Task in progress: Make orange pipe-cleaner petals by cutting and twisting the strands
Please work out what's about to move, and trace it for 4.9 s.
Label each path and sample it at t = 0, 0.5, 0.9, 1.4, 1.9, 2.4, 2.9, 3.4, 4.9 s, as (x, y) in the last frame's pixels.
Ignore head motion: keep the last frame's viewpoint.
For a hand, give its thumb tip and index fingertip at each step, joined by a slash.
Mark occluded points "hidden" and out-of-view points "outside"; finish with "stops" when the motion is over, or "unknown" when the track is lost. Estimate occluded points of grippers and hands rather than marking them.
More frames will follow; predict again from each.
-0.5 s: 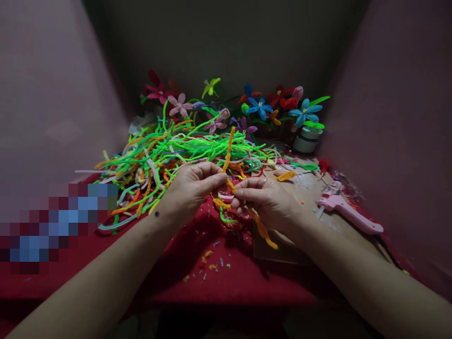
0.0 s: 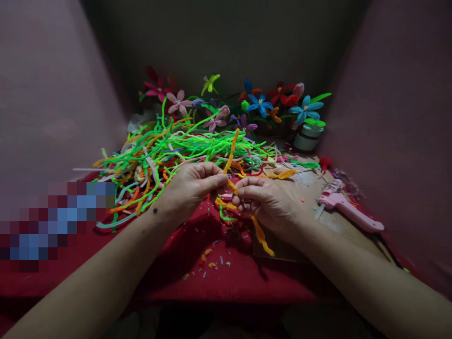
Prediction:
orange pipe-cleaner petal strand: (234, 188) (233, 191) (232, 194) (231, 187) (229, 195) (227, 192) (217, 180) (220, 182) (223, 194)
left hand: (231, 179)/(223, 188) (236, 187)/(227, 198) (232, 189)/(221, 197) (226, 180)/(219, 190) (228, 191)/(217, 201) (226, 182)/(223, 191) (217, 170)/(215, 176) (219, 169)/(218, 173) (229, 182)/(222, 193)
right hand: (237, 194)/(239, 192) (231, 199)/(240, 200) (230, 194)/(235, 202) (230, 194)/(235, 203) (241, 180)/(230, 173) (228, 191)/(225, 197) (215, 184)/(220, 195) (216, 191)/(219, 199) (222, 197)/(227, 206)

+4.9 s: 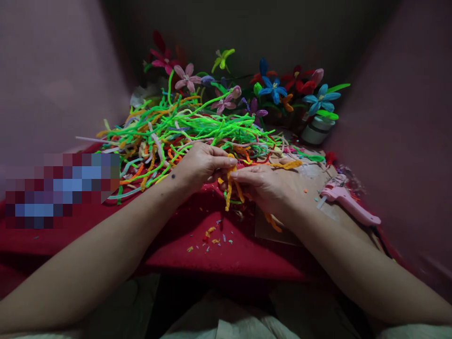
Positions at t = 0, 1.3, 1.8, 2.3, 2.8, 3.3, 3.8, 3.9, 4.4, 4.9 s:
orange pipe-cleaner petal strand: (232, 175) (256, 166) (253, 171) (249, 168) (243, 167) (248, 162) (246, 163) (246, 164) stops
left hand: (238, 164)/(231, 174) (247, 185)/(249, 175) (246, 172)/(252, 175) (239, 162)/(243, 162) (233, 173)/(232, 177) (237, 159)/(229, 149) (241, 164)/(234, 167) (239, 167)/(231, 171) (247, 174)/(246, 168) (243, 179)/(247, 165)
right hand: (231, 178)/(235, 187) (255, 153)/(253, 153) (248, 162)/(249, 162) (246, 170)/(246, 175) (244, 172)/(235, 176) (245, 166)/(239, 167) (244, 171)/(242, 171) (243, 172)/(239, 168) (242, 165)/(244, 166) (242, 166)/(245, 166)

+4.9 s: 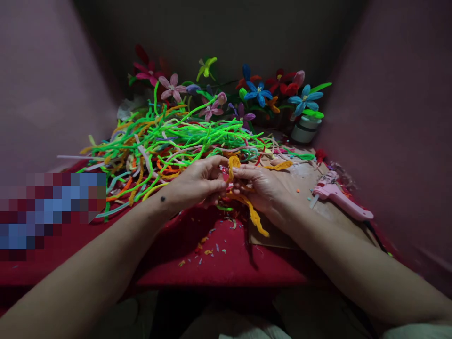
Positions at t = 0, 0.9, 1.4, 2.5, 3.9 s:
orange pipe-cleaner petal strand: (233, 173) (233, 175) (234, 174) (233, 174) (224, 162)
left hand: (232, 186)/(235, 171) (228, 193)/(233, 177) (238, 183)/(232, 176) (231, 180)/(232, 184) (225, 171)/(222, 174)

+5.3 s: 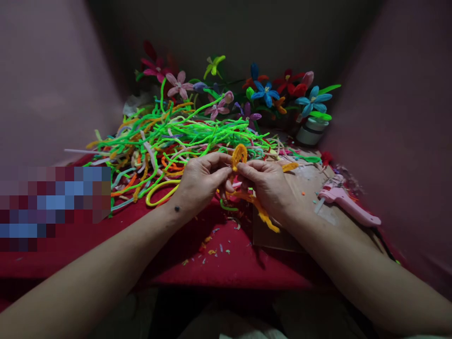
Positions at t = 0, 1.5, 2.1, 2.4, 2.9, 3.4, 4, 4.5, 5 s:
orange pipe-cleaner petal strand: (238, 165) (240, 174) (237, 177) (239, 175) (239, 176) (239, 173) (239, 177) (238, 179) (238, 172)
left hand: (235, 170)/(241, 166) (227, 179)/(232, 184) (222, 189)/(230, 191) (231, 179)/(234, 181) (242, 185)/(240, 190) (238, 180)/(238, 177) (237, 186)/(235, 185) (237, 188)/(236, 184) (236, 176)/(238, 176)
right hand: (238, 163)/(239, 177) (240, 161)/(245, 171) (237, 166)/(242, 174) (236, 165)/(242, 174) (242, 160)/(242, 172) (239, 166)/(241, 165) (234, 171)/(239, 172) (236, 171)/(239, 173) (232, 174)/(242, 172)

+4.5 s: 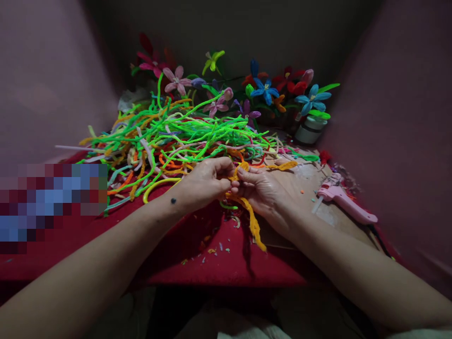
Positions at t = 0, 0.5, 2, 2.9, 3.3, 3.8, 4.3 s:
orange pipe-cleaner petal strand: (238, 177) (238, 170) (233, 186) (230, 182) (229, 182) (228, 184) (232, 189)
left hand: (237, 186)/(236, 182) (236, 174)/(237, 174) (236, 171)/(232, 179) (233, 165)/(230, 176) (231, 170)/(228, 176) (230, 174)/(225, 180) (234, 175)/(229, 182)
right hand: (235, 169)/(239, 171) (232, 172)/(242, 170) (223, 186)/(231, 195) (223, 181)/(233, 194) (223, 183)/(233, 195) (222, 187)/(229, 198) (224, 187)/(229, 200)

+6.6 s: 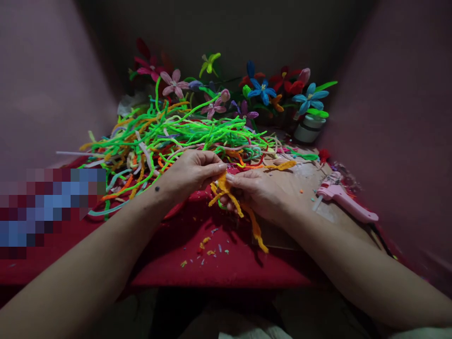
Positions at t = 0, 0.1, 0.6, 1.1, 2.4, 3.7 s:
orange pipe-cleaner petal strand: (226, 186) (225, 185) (234, 176) (237, 170) (237, 173) (239, 167)
left hand: (229, 168)/(223, 176) (229, 167)/(224, 174) (233, 180)/(227, 181) (235, 178)/(232, 180) (222, 186)/(230, 182) (232, 174)/(235, 172)
right hand: (226, 178)/(225, 196) (224, 183)/(228, 192) (230, 175)/(232, 172) (235, 167)/(242, 169) (238, 174)/(247, 170) (241, 167)/(244, 166)

